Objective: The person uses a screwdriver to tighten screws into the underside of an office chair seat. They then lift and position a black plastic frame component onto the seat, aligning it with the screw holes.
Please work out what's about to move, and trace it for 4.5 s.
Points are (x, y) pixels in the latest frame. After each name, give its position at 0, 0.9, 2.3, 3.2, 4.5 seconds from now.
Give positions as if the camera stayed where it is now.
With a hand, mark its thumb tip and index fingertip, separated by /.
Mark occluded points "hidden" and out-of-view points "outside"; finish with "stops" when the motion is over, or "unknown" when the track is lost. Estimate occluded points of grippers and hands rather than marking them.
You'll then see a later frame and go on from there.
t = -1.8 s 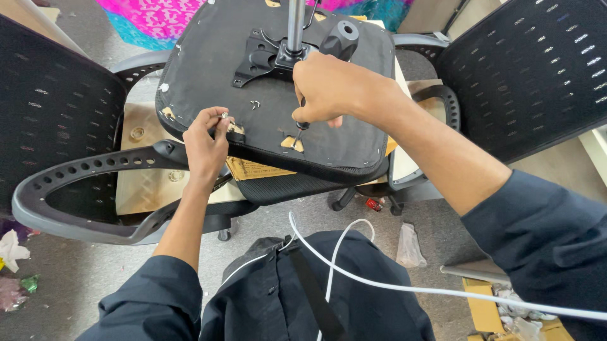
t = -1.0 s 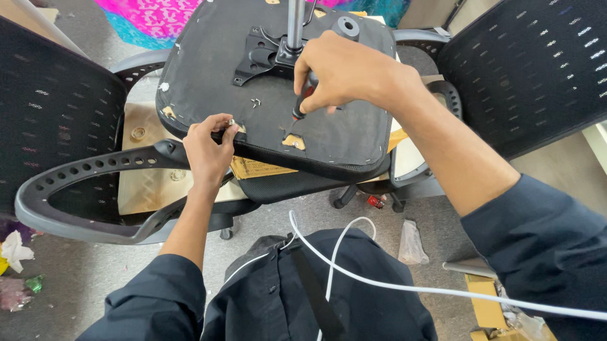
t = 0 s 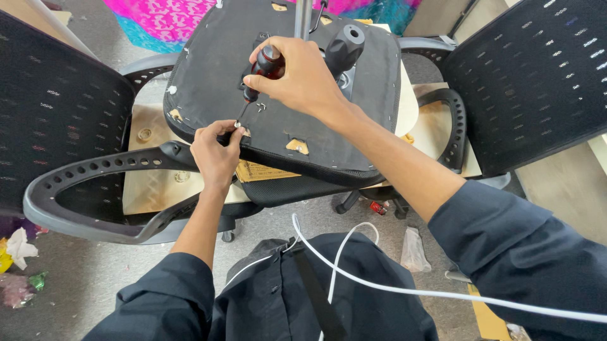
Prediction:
red and black screwdriver: (257, 81) (232, 76) (219, 77) (227, 74) (238, 79)
left hand: (241, 130)/(234, 124) (243, 131)/(235, 125) (241, 129)/(236, 120) (257, 134)/(247, 128) (254, 136)/(242, 123)
right hand: (249, 82)/(258, 64) (223, 89)/(220, 58) (200, 84)/(220, 48) (206, 78)/(233, 57) (238, 90)/(222, 65)

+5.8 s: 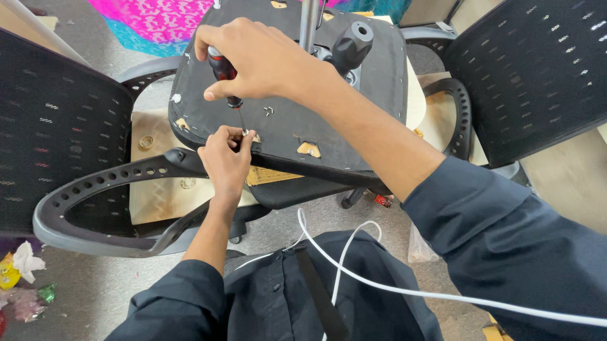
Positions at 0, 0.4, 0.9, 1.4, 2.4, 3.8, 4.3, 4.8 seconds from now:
right hand: (212, 99)/(210, 57) (229, 88)/(211, 57) (215, 86)/(217, 52) (222, 88)/(228, 55) (222, 85)/(239, 55) (238, 87)/(227, 56) (233, 91)/(233, 58) (225, 91)/(232, 61)

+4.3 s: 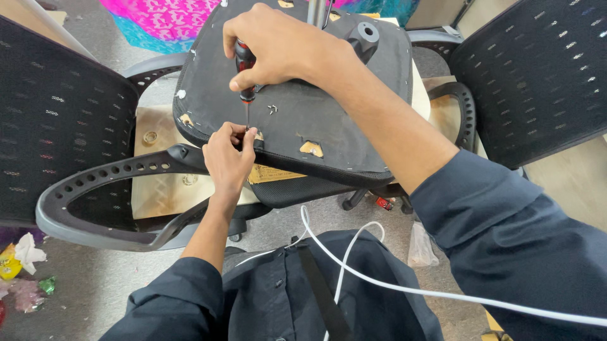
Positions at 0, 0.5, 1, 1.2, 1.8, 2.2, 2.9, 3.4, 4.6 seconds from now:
red and black screwdriver: (247, 78) (240, 79) (241, 76) (240, 77) (234, 76) (236, 79) (239, 78) (242, 77) (237, 83)
right hand: (241, 87)/(241, 54) (232, 86)/(240, 57) (242, 85)/(225, 50) (236, 83)/(230, 52) (233, 86)/(217, 51) (222, 87)/(235, 48) (230, 83)/(237, 55) (237, 84)/(222, 49) (219, 89)/(233, 51)

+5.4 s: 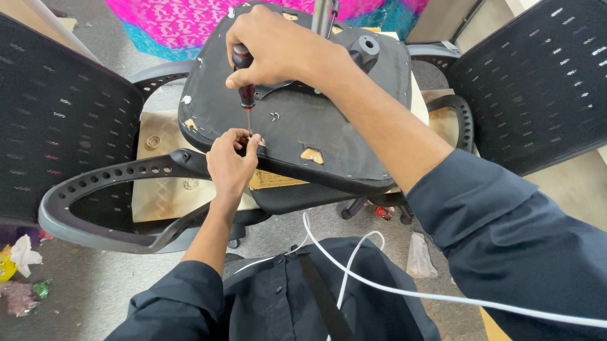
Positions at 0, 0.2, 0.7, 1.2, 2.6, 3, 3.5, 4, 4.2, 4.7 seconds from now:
red and black screwdriver: (246, 87) (243, 88) (245, 87) (248, 88) (256, 97) (252, 88) (255, 89) (253, 85) (257, 85) (248, 88)
left hand: (257, 137)/(248, 138) (255, 137)/(248, 139) (261, 140)/(249, 135) (254, 138)/(249, 137) (265, 140)/(253, 138) (262, 139)/(255, 141) (261, 138)/(255, 138) (263, 139)/(254, 135) (262, 141)/(256, 136) (268, 146)/(249, 127)
right hand: (235, 87)/(243, 63) (226, 84)/(243, 60) (241, 89)/(243, 62) (250, 99)/(236, 69) (238, 96)/(254, 77) (252, 95)/(241, 68) (241, 84)/(258, 59) (247, 87)/(244, 61) (245, 88)/(259, 67) (243, 95)/(234, 67)

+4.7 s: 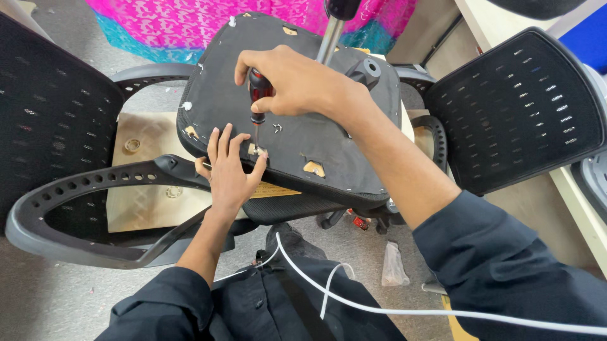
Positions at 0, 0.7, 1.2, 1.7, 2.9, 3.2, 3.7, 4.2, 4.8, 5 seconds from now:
right hand: (254, 109)/(246, 81) (255, 120)/(255, 98) (247, 107)/(257, 95) (259, 111)/(264, 89) (253, 110)/(263, 81) (260, 106)/(253, 84) (243, 98)/(255, 83) (265, 115)/(256, 93) (256, 109)/(259, 92) (270, 115)/(259, 94)

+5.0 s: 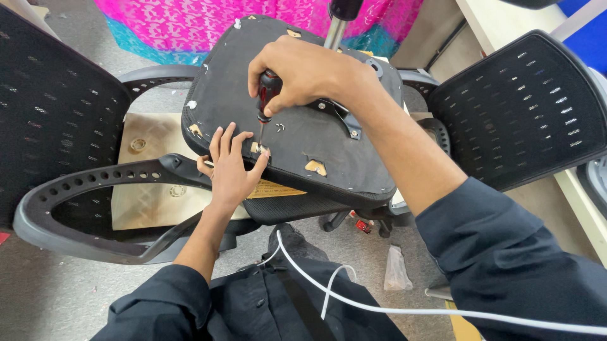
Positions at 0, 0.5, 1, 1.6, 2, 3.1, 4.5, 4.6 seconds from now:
left hand: (267, 157)/(250, 137) (267, 156)/(250, 137) (267, 156)/(250, 137) (268, 157)/(249, 137) (278, 136)/(261, 112) (270, 123)/(259, 101) (264, 121)/(258, 104) (263, 119)/(258, 101)
right hand: (270, 114)/(259, 93) (252, 99)/(270, 90) (265, 105)/(258, 83) (256, 105)/(249, 75) (246, 99)/(269, 81) (251, 115)/(269, 88) (259, 119)/(261, 93) (259, 118)/(263, 94)

